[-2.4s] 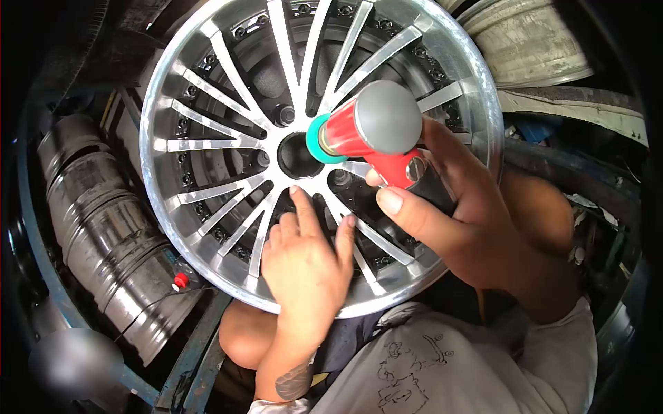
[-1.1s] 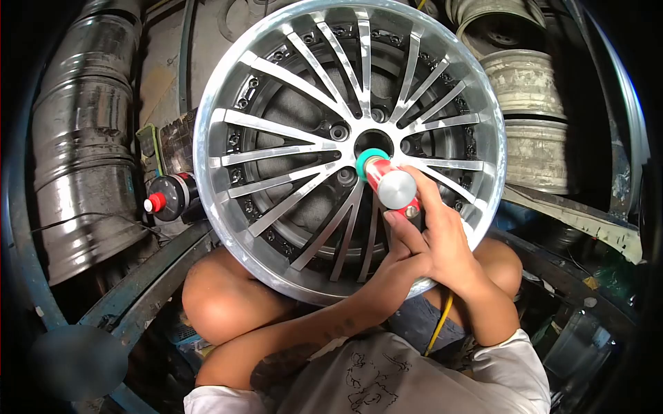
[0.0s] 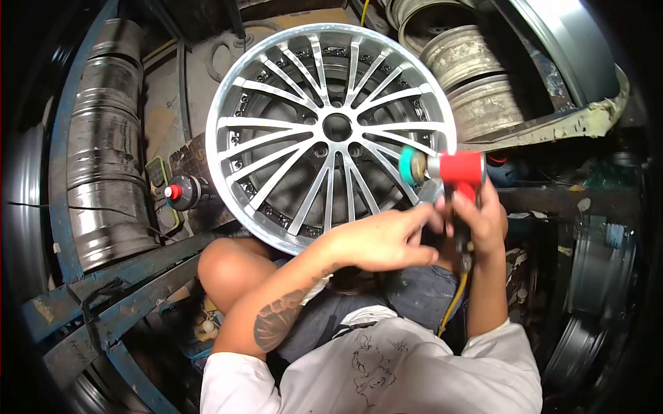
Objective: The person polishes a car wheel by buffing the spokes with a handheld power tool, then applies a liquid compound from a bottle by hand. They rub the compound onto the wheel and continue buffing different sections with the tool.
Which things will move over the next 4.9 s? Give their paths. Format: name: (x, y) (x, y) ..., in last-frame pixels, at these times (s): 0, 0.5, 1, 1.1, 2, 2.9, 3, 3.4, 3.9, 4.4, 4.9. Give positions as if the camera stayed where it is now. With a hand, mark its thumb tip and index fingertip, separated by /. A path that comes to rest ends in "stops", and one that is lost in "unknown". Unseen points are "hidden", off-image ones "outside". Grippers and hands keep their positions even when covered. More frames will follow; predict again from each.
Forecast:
red air polisher with green pad: (456, 171) (427, 329) (423, 313) stops
black compound bottle with red cap: (189, 191) (189, 191) (189, 191) (189, 191) (189, 191) (189, 191) (186, 194) (195, 215) (176, 88) (237, 55) (226, 69)
left hand: (432, 259)/(434, 228) (407, 284)/(382, 283) (292, 168)/(273, 162) (289, 166)/(269, 148) (295, 171)/(276, 157) (175, 147)/(160, 143) (189, 178)/(173, 173) (188, 190)/(193, 194) (185, 97)/(197, 72) (177, 71)/(239, 43) (172, 59)/(224, 46)
right hand: (456, 196)/(452, 161) (426, 348)/(429, 322) (422, 168)/(435, 160) (403, 151)/(422, 145) (390, 119)/(412, 140) (409, 114)/(408, 116) (414, 122)/(406, 118) (402, 118)/(401, 118) (347, 158)/(335, 102) (345, 141)/(357, 71) (319, 152)/(312, 88)

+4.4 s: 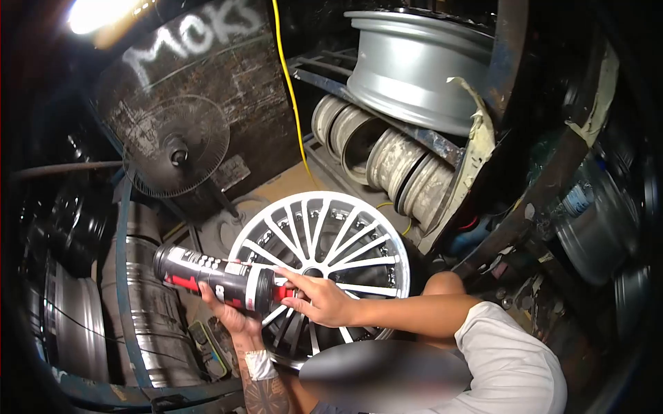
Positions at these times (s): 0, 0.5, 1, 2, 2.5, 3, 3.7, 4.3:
black compound bottle with red cap: (220, 279) (220, 279) (201, 284) (203, 296) (212, 292) (210, 292) (215, 298) (218, 294)
left hand: (198, 285)/(222, 261) (193, 272)/(217, 258) (172, 283)/(188, 264) (174, 293)/(193, 277) (185, 278)/(199, 271) stops
right hand: (286, 301)/(278, 263) (284, 308)/(269, 273) (285, 301)/(269, 299) (328, 322)/(310, 296) (318, 325)/(312, 296) unknown

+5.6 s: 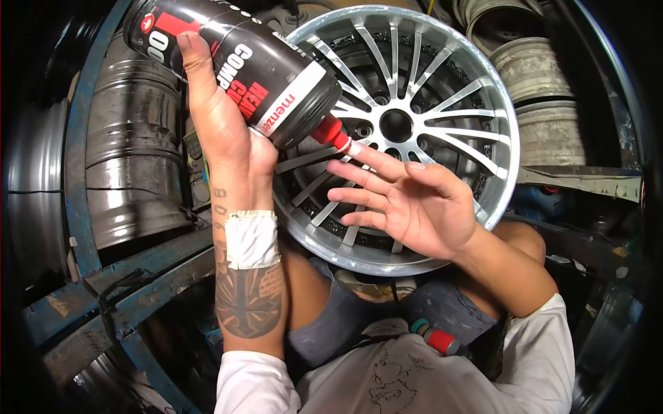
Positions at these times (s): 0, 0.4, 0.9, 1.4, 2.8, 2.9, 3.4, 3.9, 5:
black compound bottle with red cap: (238, 70) (229, 86) (205, 121) (203, 129) (229, 103) (229, 114) (236, 98) (237, 88) (219, 88)
left hand: (179, 43)/(231, 26) (165, 48)/(202, 32) (162, 56)/(196, 32) (153, 64)/(193, 38) (169, 73)/(196, 64) (156, 95)/(189, 74) (168, 67)/(197, 56) (173, 61)/(206, 51) (147, 70)/(181, 54)
right hand: (410, 161)/(347, 152) (396, 179)/(374, 151) (383, 172)/(380, 142) (380, 190)/(374, 157) (381, 189)/(377, 154) (394, 165)/(394, 130) (365, 211)/(358, 174) (369, 182)/(370, 151) (394, 185)/(377, 167)

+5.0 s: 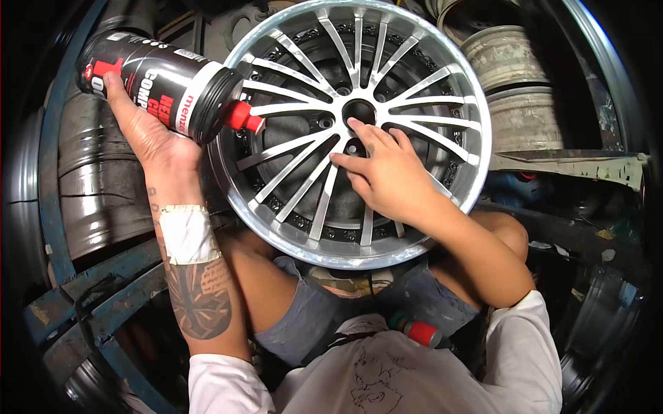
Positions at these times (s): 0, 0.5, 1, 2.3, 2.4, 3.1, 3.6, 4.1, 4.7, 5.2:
red air polisher with green pad: (421, 332) (421, 332) (421, 332) (421, 332) (421, 332) (421, 332) (431, 316) (455, 273) (424, 227) (430, 111)
black compound bottle with red cap: (166, 85) (170, 91) (171, 93) (180, 175) (183, 174) (181, 167) stops
left hand: (108, 74)/(142, 56) (100, 96)/(148, 55) (103, 93)/(148, 55) (174, 161)/(166, 153) (180, 157)/(176, 154) (430, 314)/(434, 291) (416, 346)/(427, 337) (456, 316)/(475, 309) (427, 276)/(421, 275) (436, 190)/(388, 144)
right hand: (357, 175)/(339, 157) (334, 187)/(330, 153) (326, 207)/(318, 170) (367, 224)/(355, 175) (372, 223)/(362, 176) (435, 156)/(440, 109) (413, 162)/(405, 110) (442, 136)/(396, 135) (424, 179)/(425, 176) (422, 164)/(420, 142)

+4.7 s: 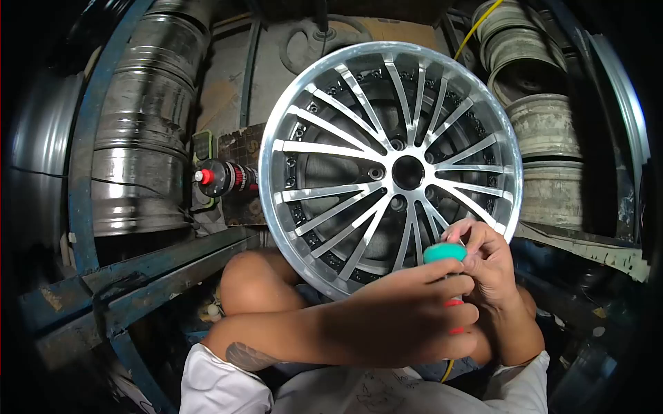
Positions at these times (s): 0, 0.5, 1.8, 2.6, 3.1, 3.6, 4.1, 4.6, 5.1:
red air polisher with green pad: (452, 302) (478, 193) (397, 249) (388, 253) (420, 224) (434, 215) (423, 224) (418, 224) (404, 236)
left hand: (446, 343)/(442, 341) (467, 270)/(435, 218) (420, 258)/(431, 257) (419, 265)/(431, 265) (443, 340)/(438, 290) outside (441, 361)/(455, 316) (456, 278)/(429, 265) (441, 274)/(433, 272)
right hand: (460, 259)/(460, 254) (460, 241)/(461, 218) (402, 287)/(400, 270) (395, 290)/(394, 273) (429, 273)/(433, 250) (439, 263)/(446, 249) (431, 267)/(434, 250) (413, 261)/(421, 247) (395, 276)/(406, 263)

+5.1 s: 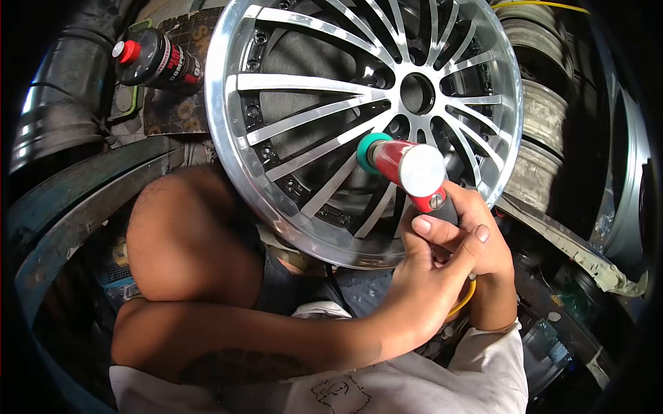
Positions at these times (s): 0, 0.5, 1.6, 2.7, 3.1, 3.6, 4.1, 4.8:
red air polisher with green pad: (412, 171) (397, 188) (406, 183) (408, 181) (412, 181) (410, 178) (458, 174) (418, 171)
left hand: (475, 234)/(434, 223) (476, 232)/(446, 227) (470, 228)/(452, 240) (466, 229)/(458, 245) (469, 231)/(460, 249) (473, 238)/(462, 252) (494, 226)/(451, 185) (483, 204)/(446, 157)
right hand: (412, 225)/(414, 208) (399, 238)/(407, 218) (400, 235)/(408, 215) (400, 234)/(405, 214) (404, 234)/(409, 212) (401, 231)/(404, 209) (443, 231)/(443, 188) (418, 223)/(434, 139)

